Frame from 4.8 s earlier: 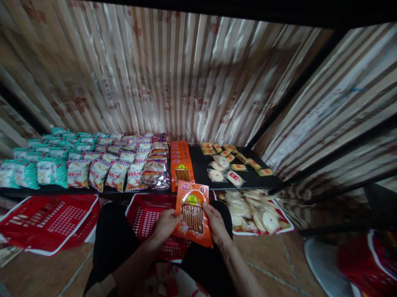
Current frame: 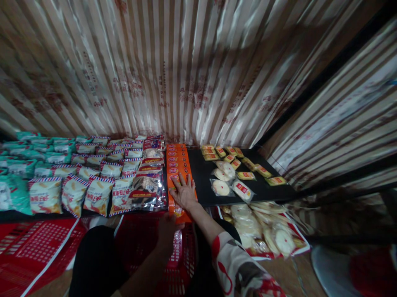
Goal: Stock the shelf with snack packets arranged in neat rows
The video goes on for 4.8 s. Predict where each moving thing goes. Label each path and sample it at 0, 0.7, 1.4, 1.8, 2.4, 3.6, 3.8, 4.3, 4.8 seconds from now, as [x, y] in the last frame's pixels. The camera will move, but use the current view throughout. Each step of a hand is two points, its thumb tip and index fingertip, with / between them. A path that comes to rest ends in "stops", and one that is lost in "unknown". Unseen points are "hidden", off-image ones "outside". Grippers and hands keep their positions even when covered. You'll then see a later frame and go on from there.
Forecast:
right hand: [170, 189]/[173, 178] [170, 191]/[173, 178] [175, 185]/[173, 178] [178, 187]/[174, 178] [189, 181]/[182, 173] [202, 158]/[193, 156] [201, 158]/[193, 156] [198, 158]/[191, 156] [189, 158]/[187, 155]

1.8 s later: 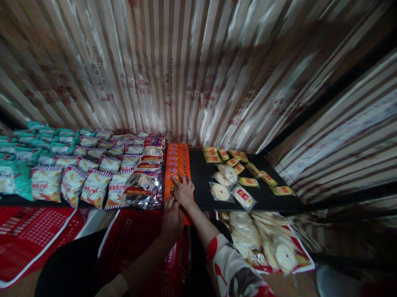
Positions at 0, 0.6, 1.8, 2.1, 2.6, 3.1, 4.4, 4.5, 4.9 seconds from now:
left hand: [178, 209]/[182, 203] [185, 195]/[182, 192] [195, 195]/[186, 182] [195, 195]/[186, 183] [192, 193]/[183, 181] stops
right hand: [175, 186]/[172, 177] [187, 182]/[181, 173] [202, 159]/[194, 157] [201, 160]/[194, 157] [199, 159]/[192, 157] [190, 158]/[188, 155] [166, 161]/[165, 154] stops

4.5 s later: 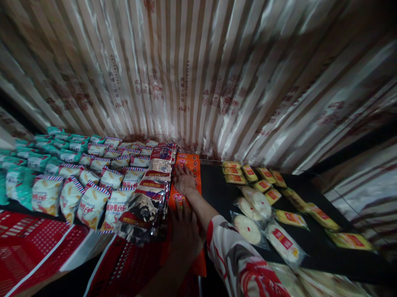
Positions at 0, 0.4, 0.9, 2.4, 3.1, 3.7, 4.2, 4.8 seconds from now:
right hand: [175, 177]/[174, 167] [175, 176]/[175, 169] [175, 175]/[175, 168] [175, 172]/[177, 169] [178, 168]/[177, 165] [178, 170]/[176, 167] unknown

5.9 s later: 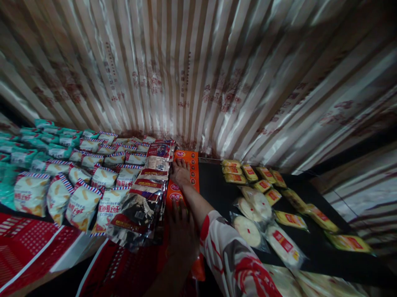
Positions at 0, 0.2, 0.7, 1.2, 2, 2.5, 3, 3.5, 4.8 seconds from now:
right hand: [171, 169]/[172, 163] [172, 170]/[173, 163] [172, 171]/[170, 164] [173, 170]/[169, 167] [172, 172]/[169, 166] [172, 175]/[167, 171] [172, 175]/[166, 171] [173, 176]/[166, 171] [171, 175]/[165, 166]

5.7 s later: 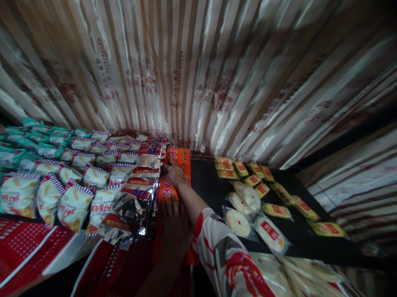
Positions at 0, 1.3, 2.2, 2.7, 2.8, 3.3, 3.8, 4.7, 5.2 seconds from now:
left hand: [185, 217]/[181, 202] [193, 216]/[183, 200] [193, 218]/[184, 200] [194, 218]/[183, 200] [193, 218]/[183, 200] [194, 218]/[180, 198] [184, 212]/[179, 197] [183, 215]/[180, 200] [187, 202]/[183, 187]

